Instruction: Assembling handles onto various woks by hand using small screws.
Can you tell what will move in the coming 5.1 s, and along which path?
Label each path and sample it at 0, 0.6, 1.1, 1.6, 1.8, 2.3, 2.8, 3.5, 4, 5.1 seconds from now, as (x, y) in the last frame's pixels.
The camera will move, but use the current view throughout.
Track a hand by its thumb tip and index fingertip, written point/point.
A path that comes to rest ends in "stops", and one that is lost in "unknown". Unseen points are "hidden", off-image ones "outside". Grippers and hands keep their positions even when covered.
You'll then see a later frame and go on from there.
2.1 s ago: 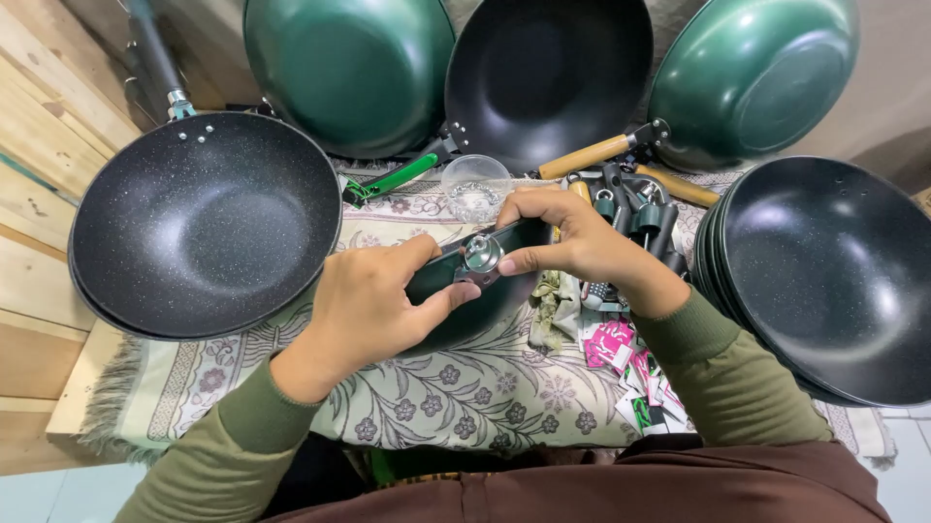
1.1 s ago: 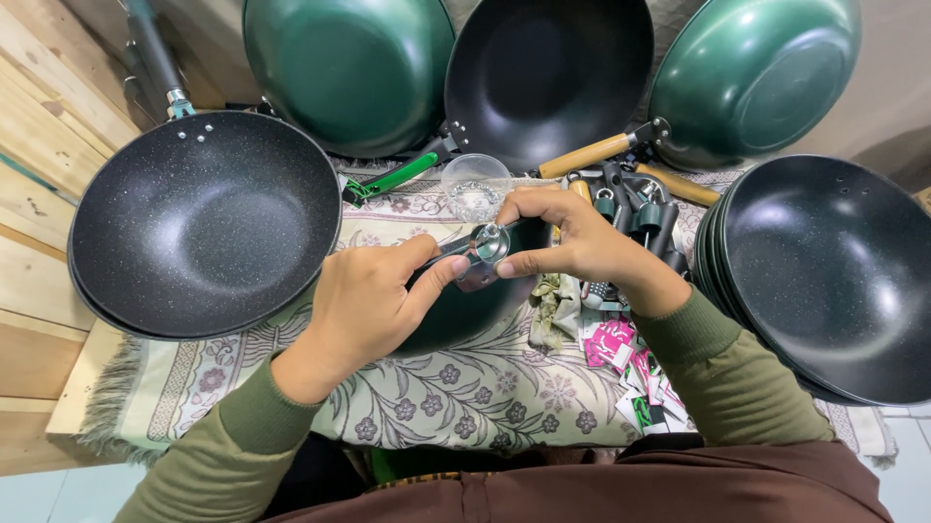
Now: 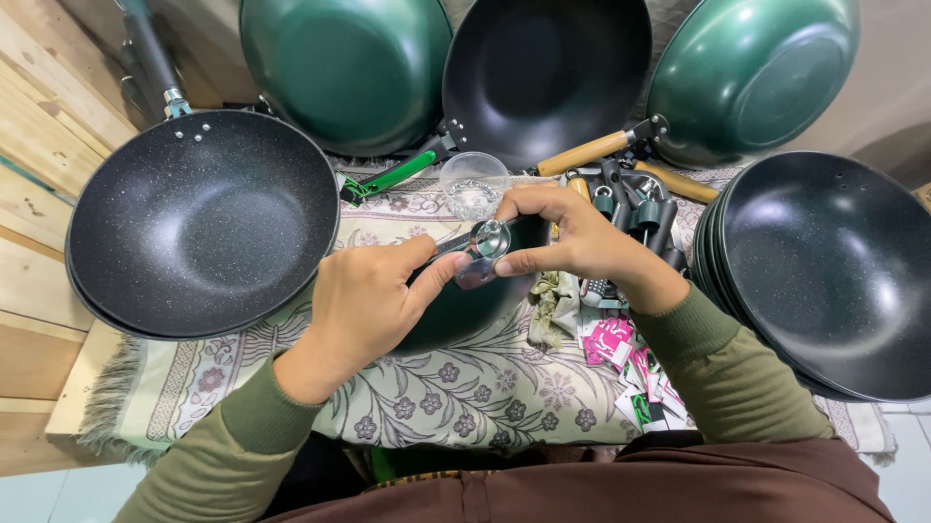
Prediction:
green wok with speckled black interior and no handle: (461, 299) (462, 300) (460, 299) (459, 296) (459, 287) (446, 280) (431, 255) (415, 241) (425, 246) (424, 251)
shiny metal handle bracket: (484, 248) (485, 249) (486, 252) (486, 254) (486, 259) (473, 279) (426, 220) (399, 201) (427, 224) (435, 237)
clear plastic cup of screws: (474, 186) (474, 186) (474, 186) (474, 186) (474, 186) (474, 186) (474, 186) (498, 168) (542, 252) (530, 262)
left hand: (457, 250)/(428, 270) (458, 250)/(427, 273) (458, 252)/(432, 277) (458, 254)/(434, 273) (461, 262)/(439, 278) (461, 284)/(435, 309) (434, 232)/(407, 283) (408, 208)/(385, 264) (426, 226)/(402, 278) (426, 244)/(419, 285)
right hand: (495, 274)/(498, 246) (495, 274)/(497, 246) (492, 276)/(494, 244) (488, 278)/(493, 246) (490, 279)/(492, 248) (483, 289)/(482, 254) (492, 144)/(492, 130) (502, 207)/(506, 207) (559, 283)/(562, 283) (533, 249)/(522, 247)

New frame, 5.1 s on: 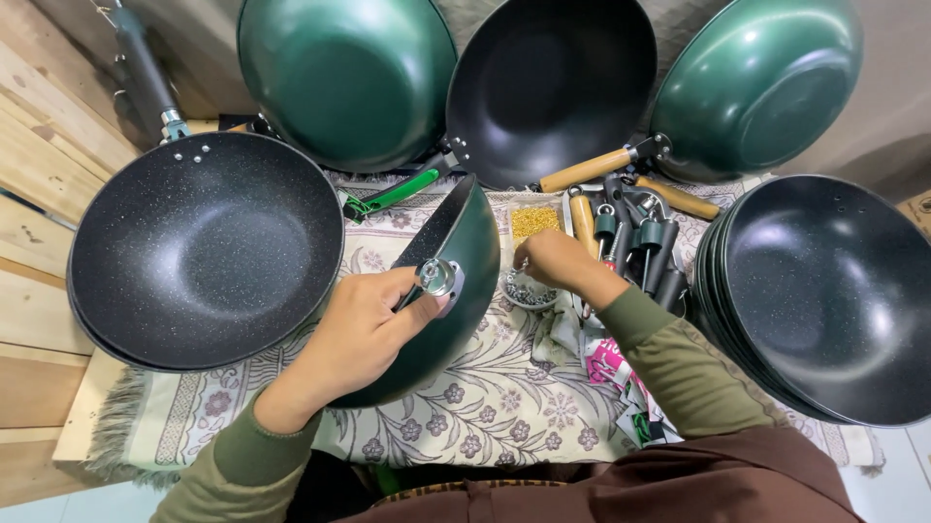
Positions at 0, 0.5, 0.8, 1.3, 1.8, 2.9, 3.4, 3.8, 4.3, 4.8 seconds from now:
green wok with speckled black interior and no handle: (429, 293) (429, 297) (429, 296) (433, 296) (430, 301) (446, 317) (446, 318) (445, 318) (451, 319) (453, 325)
shiny metal handle bracket: (439, 280) (440, 283) (442, 283) (445, 285) (448, 298) (459, 324) (459, 325) (458, 325) (464, 325) (472, 322)
small silver screw: hidden hidden hidden hidden hidden (507, 214) (507, 214) (506, 214) (486, 221) hidden
left hand: (431, 288)/(424, 326) (434, 290)/(425, 330) (434, 290)/(429, 326) (438, 295)/(435, 323) (436, 306)/(429, 335) (452, 329)/(426, 350) (456, 328)/(427, 349) (457, 329)/(421, 352) (460, 330)/(431, 352) (464, 332)/(434, 347)
right hand: (532, 270)/(521, 269) (535, 272)/(527, 272) (524, 274)/(519, 271) (523, 273)/(521, 271) (528, 243)/(534, 234) (501, 215)/(517, 203) (501, 215)/(517, 203) (499, 216)/(515, 204) (486, 227)/(496, 212) (448, 281)/(435, 285)

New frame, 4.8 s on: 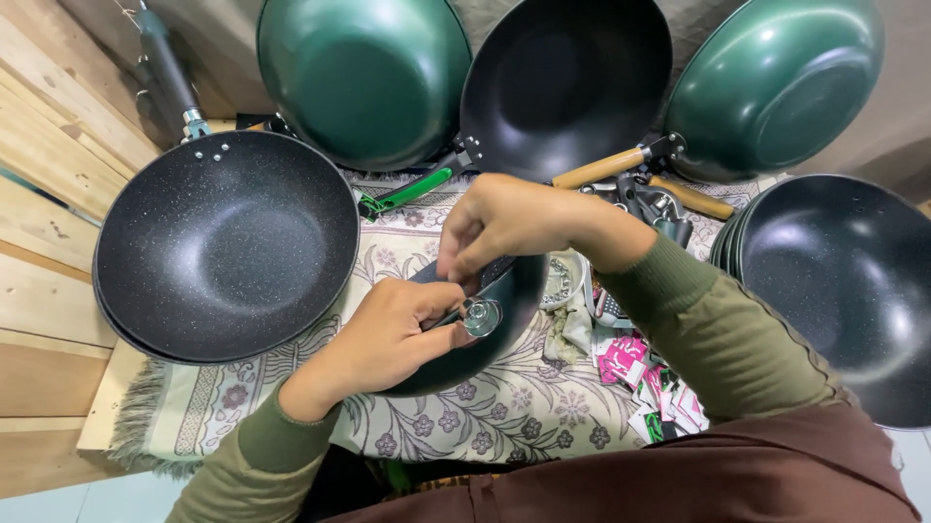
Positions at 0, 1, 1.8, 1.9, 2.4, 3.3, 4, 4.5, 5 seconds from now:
shiny metal handle bracket: (482, 317) (479, 313) (484, 313) (485, 312) (486, 313) (488, 316) (483, 311) (485, 306) (492, 291)
left hand: (473, 327)/(443, 341) (475, 317)/(441, 335) (477, 321)/(443, 336) (479, 326)/(444, 336) (480, 325)/(446, 336) (479, 325)/(445, 340) (470, 320)/(451, 337) (471, 320)/(454, 334) (478, 315)/(464, 305)
right hand: (458, 276)/(445, 280) (474, 294)/(461, 307) (476, 294)/(467, 309) (475, 293)/(467, 309) (476, 297)/(469, 312) (478, 304)/(468, 319) (506, 302)/(423, 263) (499, 315)/(439, 269) (528, 291)/(451, 256)

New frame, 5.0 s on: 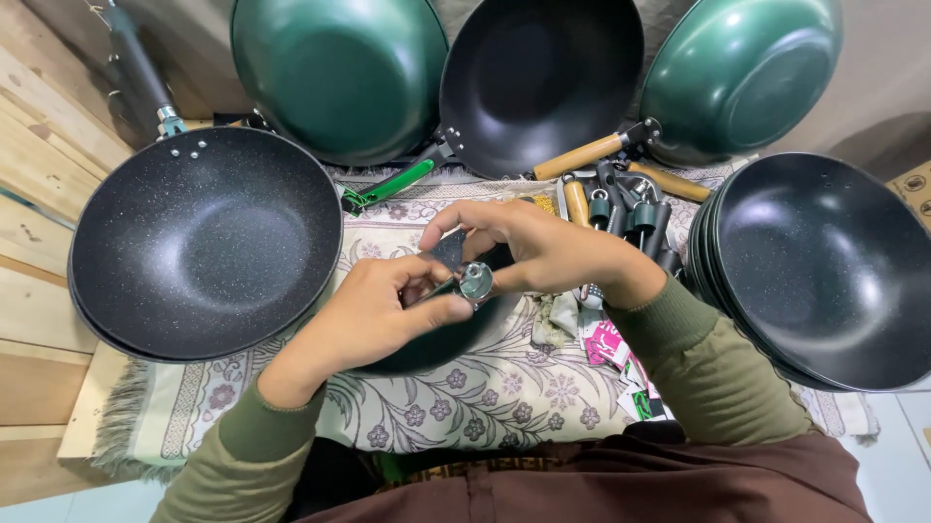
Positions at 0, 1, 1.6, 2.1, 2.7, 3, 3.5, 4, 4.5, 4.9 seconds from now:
green wok with speckled black interior and no handle: (444, 302) (429, 261) (427, 249) (423, 252) (421, 258) (418, 252) (419, 246) (418, 238) stops
shiny metal handle bracket: (476, 282) (465, 289) (448, 289) (446, 293) (449, 299) (444, 290) (444, 286) (431, 278) stops
left hand: (463, 307)/(449, 297) (465, 305)/(451, 341) (452, 313)/(450, 323) (450, 317)/(454, 315) (451, 317)/(455, 307) (445, 308)/(450, 300) (443, 307)/(449, 296) (429, 298)/(438, 287) (429, 299)/(441, 298) (430, 298)/(442, 302)
right hand: (512, 281)/(433, 248) (476, 284)/(445, 211) (520, 257)/(513, 261) (519, 259)/(521, 263) (518, 273)/(517, 270) (518, 275)/(515, 271) (508, 214)/(519, 213) (456, 289)/(454, 288) (437, 291)/(442, 290) (446, 286)/(446, 287)

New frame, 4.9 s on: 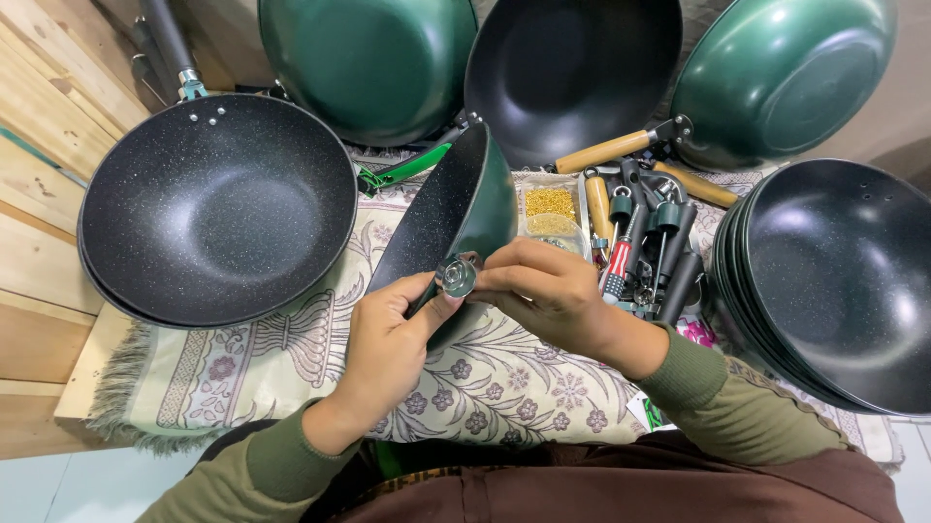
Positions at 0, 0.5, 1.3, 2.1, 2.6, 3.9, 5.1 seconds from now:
left hand: (457, 291)/(468, 296) (468, 290)/(469, 279) (453, 296)/(462, 282) (448, 291)/(460, 286) (449, 291)/(458, 282) (450, 293)/(460, 286) (451, 288)/(458, 276)

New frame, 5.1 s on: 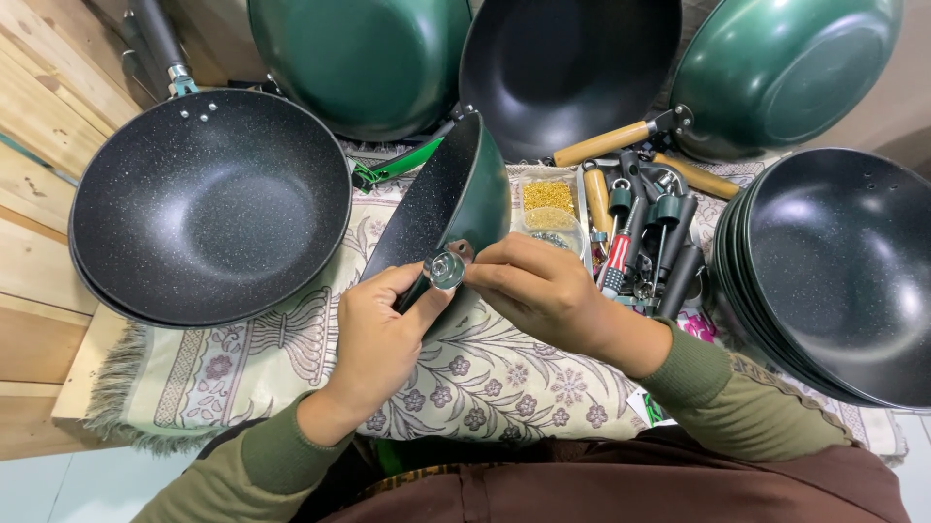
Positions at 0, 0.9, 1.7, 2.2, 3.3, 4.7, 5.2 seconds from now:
left hand: (446, 283)/(453, 271) (442, 286)/(449, 279) (467, 305)/(455, 297) (454, 301)/(449, 298) (454, 296)/(447, 290) (457, 299)/(452, 294) (454, 275)/(454, 273)
right hand: (468, 264)/(463, 274) (466, 269)/(464, 268) (470, 275)/(473, 281) (464, 276)/(467, 280) (472, 282)/(472, 278) (466, 268)/(463, 278) (459, 267)/(459, 263)

